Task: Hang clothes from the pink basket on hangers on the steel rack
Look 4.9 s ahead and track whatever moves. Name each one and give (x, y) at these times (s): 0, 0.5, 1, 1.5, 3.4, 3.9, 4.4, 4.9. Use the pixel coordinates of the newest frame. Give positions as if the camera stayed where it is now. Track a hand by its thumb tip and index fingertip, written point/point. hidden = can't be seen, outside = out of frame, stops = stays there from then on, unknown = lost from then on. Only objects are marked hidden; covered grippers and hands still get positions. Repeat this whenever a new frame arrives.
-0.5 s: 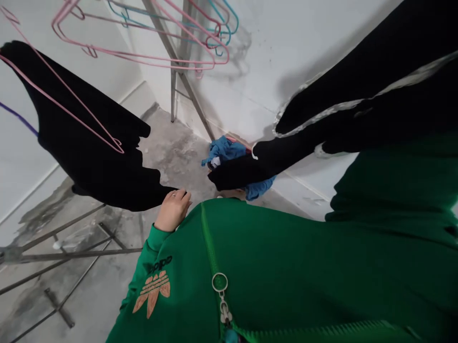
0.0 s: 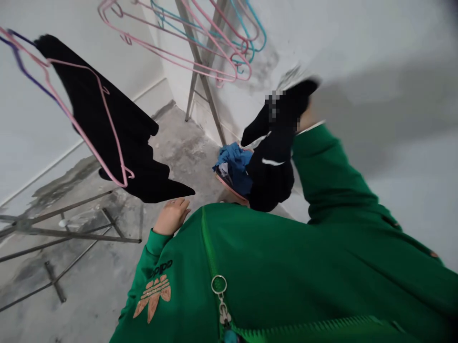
black top with white lace collar: hidden (226, 163) (215, 168) stops
black top with shiny buttons: (114, 129) (114, 129) (121, 156) (110, 141) hidden (300, 137) (237, 173) (247, 174)
purple hanger: (39, 81) (39, 81) (33, 85) (39, 108) outside outside outside (110, 53)
pink hanger: (89, 119) (89, 119) (89, 119) (77, 111) (159, 41) stops
left hand: (191, 210)/(191, 208) (93, 152)/(81, 136) (115, 158)/(104, 154) (100, 172)/(103, 175) (167, 166)/(161, 154) (182, 197)/(182, 196) (34, 156)/(39, 149) outside

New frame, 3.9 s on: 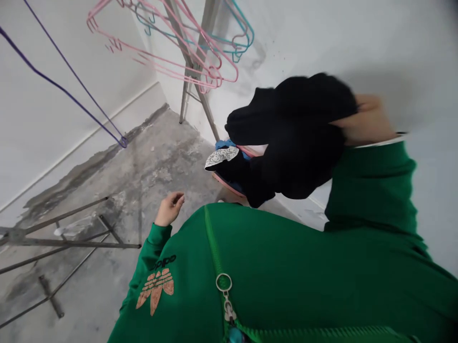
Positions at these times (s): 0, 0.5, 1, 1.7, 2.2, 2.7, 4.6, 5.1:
black top with shiny buttons: (293, 133) (235, 172) (244, 172) (244, 172) (244, 172) (244, 172) (192, 182) (137, 199)
purple hanger: (68, 91) (68, 91) (112, 61) (174, 52) stops
left hand: (185, 197)/(184, 196) (34, 163)/(37, 156) outside (142, 61)/(128, 44) (192, 214)/(191, 221) (206, 215)/(204, 219) (157, 242)/(163, 210) (78, 239)/(79, 244)
right hand: (319, 110)/(313, 117) (230, 179)/(228, 178) (248, 187)/(245, 187) (254, 181)/(252, 181) unknown

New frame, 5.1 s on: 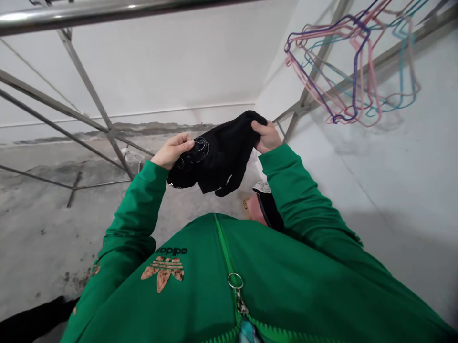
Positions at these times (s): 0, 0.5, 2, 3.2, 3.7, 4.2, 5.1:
black top with shiny buttons: (217, 155) (212, 172) (207, 192) (194, 182) (189, 186) (204, 188) (207, 174)
purple hanger: (331, 71) (331, 71) (325, 50) (248, 158) (187, 187) (202, 188) (206, 161)
left hand: (200, 141)/(189, 147) (212, 120)/(207, 127) (215, 179)/(206, 187) (193, 150)/(187, 157) (199, 160)/(196, 167) (159, 179)/(166, 168) (180, 160)/(180, 159)
right hand: (250, 122)/(245, 119) (212, 142)/(213, 117) (336, 67)/(356, 55) (269, 142)/(266, 145) (202, 179)/(198, 177) (209, 168)/(212, 170) (216, 150)/(219, 155)

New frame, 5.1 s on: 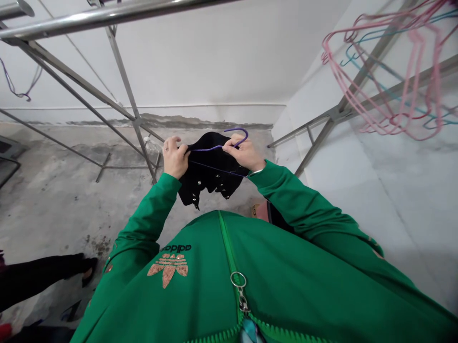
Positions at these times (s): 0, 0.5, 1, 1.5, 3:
black top with shiny buttons: (211, 169) (208, 166) (191, 167) (190, 161) (144, 149)
purple hanger: (215, 157) (218, 147) (206, 144) (185, 131) (93, 80)
left hand: (188, 152)/(189, 151) (178, 145)/(176, 142) (168, 140)/(167, 140) (151, 135)/(156, 136) (145, 200)/(146, 198)
right hand: (222, 146)/(225, 152) (235, 144)/(237, 144) (250, 140)/(244, 128) (236, 156)/(231, 154) (116, 118)/(119, 115)

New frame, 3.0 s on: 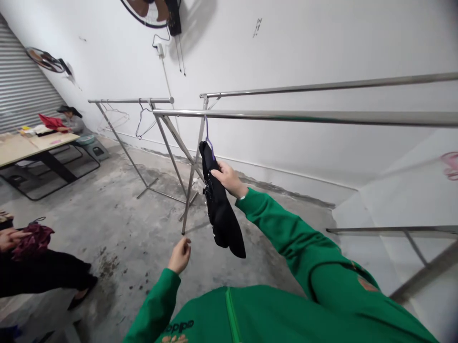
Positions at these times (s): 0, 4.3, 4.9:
black top with white lace collar: hidden outside (300, 209)
black top with shiny buttons: (220, 202) (222, 170) (222, 170)
purple hanger: (208, 143) hidden (196, 125)
left hand: (190, 247)/(191, 244) outside (276, 163)/(288, 154)
right hand: (211, 171)/(212, 168) outside (340, 217)/(348, 201)

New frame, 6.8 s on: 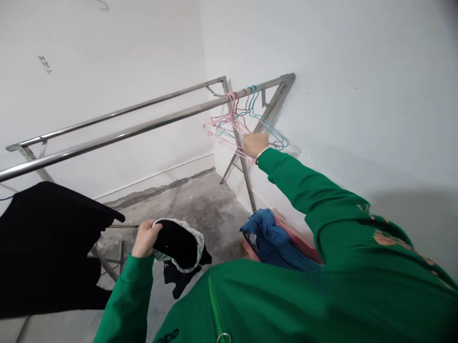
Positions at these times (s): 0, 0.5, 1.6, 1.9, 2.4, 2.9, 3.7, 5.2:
black top with white lace collar: (180, 250) (177, 240) (167, 244) (190, 240) (189, 238) (178, 245) (194, 244) (194, 243)
pink hanger: (233, 138) (223, 151) (198, 239) (200, 228) (190, 212) (190, 220) (178, 233) (183, 220)
left hand: (163, 226)/(162, 228) (154, 217)/(156, 221) (181, 224)/(183, 221) (182, 220)/(184, 220) (173, 215)/(173, 215) (171, 221)/(170, 219) (169, 235)/(167, 238) (148, 242)/(146, 236)
right hand: (245, 143)/(246, 141) (240, 174)/(242, 174) (188, 224)/(188, 229) (195, 216)/(197, 221) (207, 226)/(211, 228) (203, 230)/(197, 224) (229, 212)/(221, 208) (212, 205)/(210, 206)

